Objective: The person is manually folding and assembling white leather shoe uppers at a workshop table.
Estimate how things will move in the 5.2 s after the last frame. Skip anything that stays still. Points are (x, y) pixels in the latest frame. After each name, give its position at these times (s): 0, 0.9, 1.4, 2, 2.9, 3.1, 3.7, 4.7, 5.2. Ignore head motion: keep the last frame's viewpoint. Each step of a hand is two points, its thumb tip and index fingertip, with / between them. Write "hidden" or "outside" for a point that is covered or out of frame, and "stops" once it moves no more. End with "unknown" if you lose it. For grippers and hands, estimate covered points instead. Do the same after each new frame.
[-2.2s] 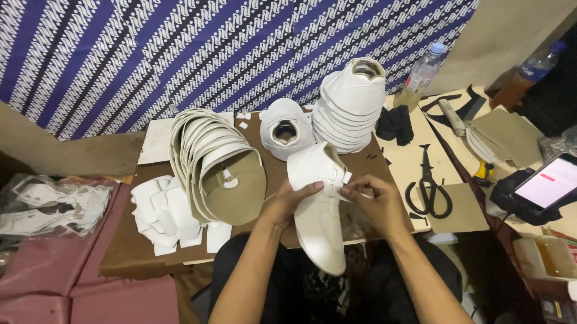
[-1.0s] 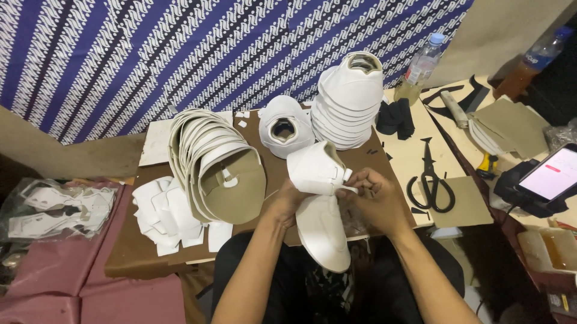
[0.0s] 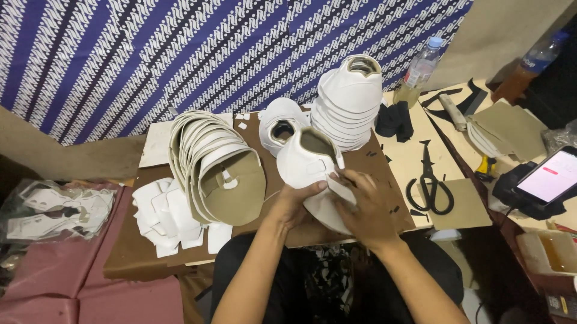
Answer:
white leather shoe upper with straps: (317, 180) (318, 210) (327, 202) (354, 232) (344, 188) (343, 189) (334, 187) (334, 187) (327, 187)
left hand: (334, 181)/(321, 160) (303, 196)/(304, 164) (309, 203)/(309, 167) (304, 189)/(329, 189) (336, 197)/(336, 179) (334, 215)/(332, 192) (331, 221)/(322, 198) (329, 207)/(328, 185) (333, 199)/(332, 178)
right hand: (333, 192)/(333, 180) (341, 196)/(339, 196) (348, 193)/(349, 191) (386, 182)/(378, 165) (376, 191)/(370, 186) (345, 205)/(340, 199) (335, 210)/(340, 200) (352, 210)/(346, 202) (362, 193)/(358, 186)

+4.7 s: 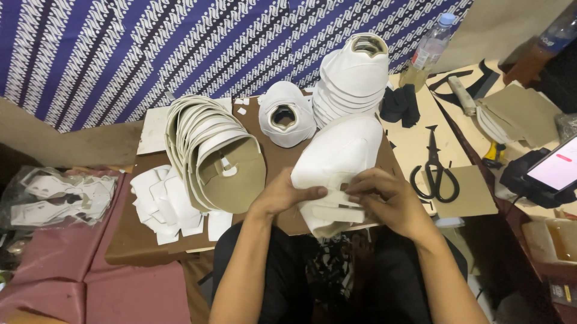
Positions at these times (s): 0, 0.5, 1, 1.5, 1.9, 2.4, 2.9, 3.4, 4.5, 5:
white leather shoe upper with straps: (335, 176) (329, 176) (328, 178) (328, 184) (333, 174) (322, 175) (324, 176) (322, 168) (317, 158) (320, 165)
left hand: (330, 196)/(329, 174) (334, 188)/(333, 166) (330, 190)/(330, 169) (324, 191)/(329, 166) (322, 194)/(327, 164) (326, 196)/(330, 168) (326, 197)/(331, 169) (330, 183)/(330, 160) (340, 175)/(323, 167) (341, 174)/(321, 165)
right hand: (354, 200)/(348, 192) (365, 182)/(361, 175) (349, 197)/(357, 188) (347, 177)/(340, 157) (356, 190)/(375, 139) (343, 195)/(344, 156) (363, 178)/(341, 165) (371, 157)/(352, 150) (340, 172)/(340, 169) (401, 146)/(393, 147)

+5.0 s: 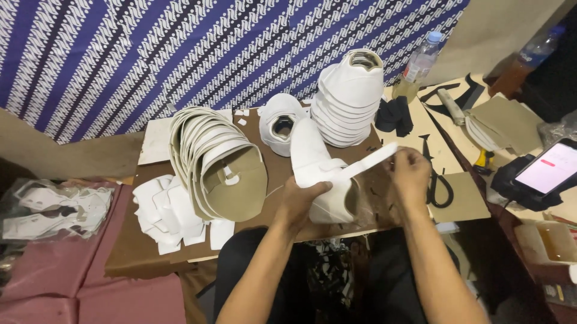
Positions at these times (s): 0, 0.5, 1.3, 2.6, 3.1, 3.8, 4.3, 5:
white leather shoe upper with straps: (320, 173) (346, 193) (333, 211) (325, 209) (325, 210) (324, 203) stops
left hand: (341, 181)/(321, 173) (288, 154)/(347, 170) (331, 185)/(327, 176) (338, 181)/(333, 165) (335, 181)/(326, 166) (344, 191)/(324, 164) (346, 183)/(325, 160) (343, 183)/(320, 160)
right hand: (397, 154)/(389, 155) (383, 152)/(381, 137) (372, 188)/(368, 184) (349, 189)/(351, 193) (354, 191)/(353, 176) (342, 193)/(344, 184) (345, 192)/(347, 180) (347, 186)/(341, 177)

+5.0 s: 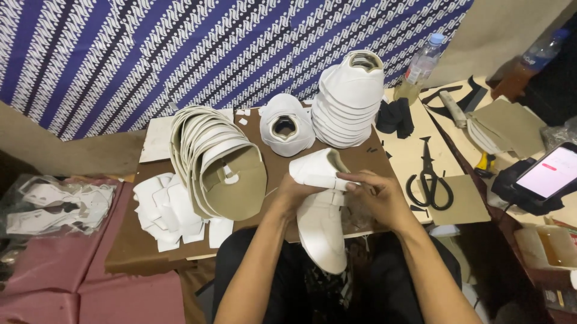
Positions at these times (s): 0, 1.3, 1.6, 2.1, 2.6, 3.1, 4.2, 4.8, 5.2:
white leather shoe upper with straps: (319, 205) (322, 203) (325, 205) (326, 204) (329, 205) (327, 208) (328, 227) (330, 225) (348, 221)
left hand: (341, 184)/(319, 160) (339, 191)/(322, 165) (350, 192)/(334, 163) (312, 194)/(312, 165) (306, 189)/(313, 162) (296, 190)/(314, 171) (285, 201)/(307, 182) (288, 201)/(314, 180) (306, 191)/(323, 177)
right hand: (346, 187)/(340, 178) (335, 193)/(336, 181) (327, 192)/(327, 179) (345, 195)/(353, 186) (358, 193)/(355, 184) (357, 199)/(354, 190) (362, 213)/(367, 203) (357, 203)/(359, 180) (388, 186)/(357, 153)

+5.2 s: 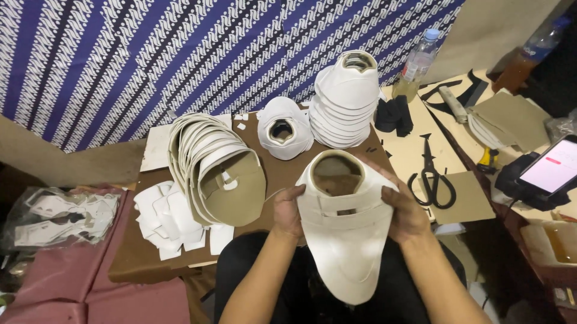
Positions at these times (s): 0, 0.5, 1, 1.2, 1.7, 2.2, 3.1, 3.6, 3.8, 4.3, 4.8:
white leather shoe upper with straps: (345, 221) (323, 189) (336, 196) (327, 219) (340, 182) (331, 184) (329, 187) (333, 179) (326, 169) (285, 162) (319, 174)
left hand: (304, 192)/(321, 178) (304, 195)/(333, 194) (294, 166)/(295, 153) (315, 180)/(309, 166) (324, 201)/(326, 167) (324, 182)/(328, 160) (317, 209)/(318, 160) (310, 164)/(311, 155) (297, 167)/(307, 168) (263, 155)/(278, 152) (294, 156)/(296, 164)
right hand: (381, 186)/(351, 152) (402, 164)/(369, 158) (390, 167)/(371, 155) (336, 200)/(323, 201) (362, 158)/(353, 137) (343, 159)/(327, 179) (352, 209)/(342, 191) (348, 179)/(339, 161) (357, 162)/(369, 140) (285, 218)/(294, 202) (327, 194)/(345, 156)

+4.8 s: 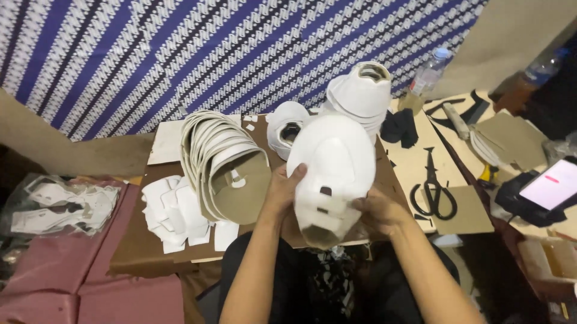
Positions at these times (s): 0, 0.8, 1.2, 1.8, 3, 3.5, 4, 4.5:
white leather shoe upper with straps: (331, 178) (337, 180) (341, 180) (339, 191) (295, 163) (291, 121) (289, 126) (293, 126)
left hand: (308, 159)/(309, 167) (334, 207)/(330, 169) (338, 210)/(334, 168) (329, 228)/(336, 179) (268, 147)/(290, 145) (231, 156)/(233, 166) (225, 156)/(226, 162) (236, 161)/(238, 160)
right hand: (338, 198)/(355, 162) (342, 201)/(342, 179) (330, 207)/(332, 179) (340, 214)/(326, 186) (304, 186)/(315, 181) (284, 145)/(283, 140) (282, 142)/(290, 137) (303, 168)/(304, 159)

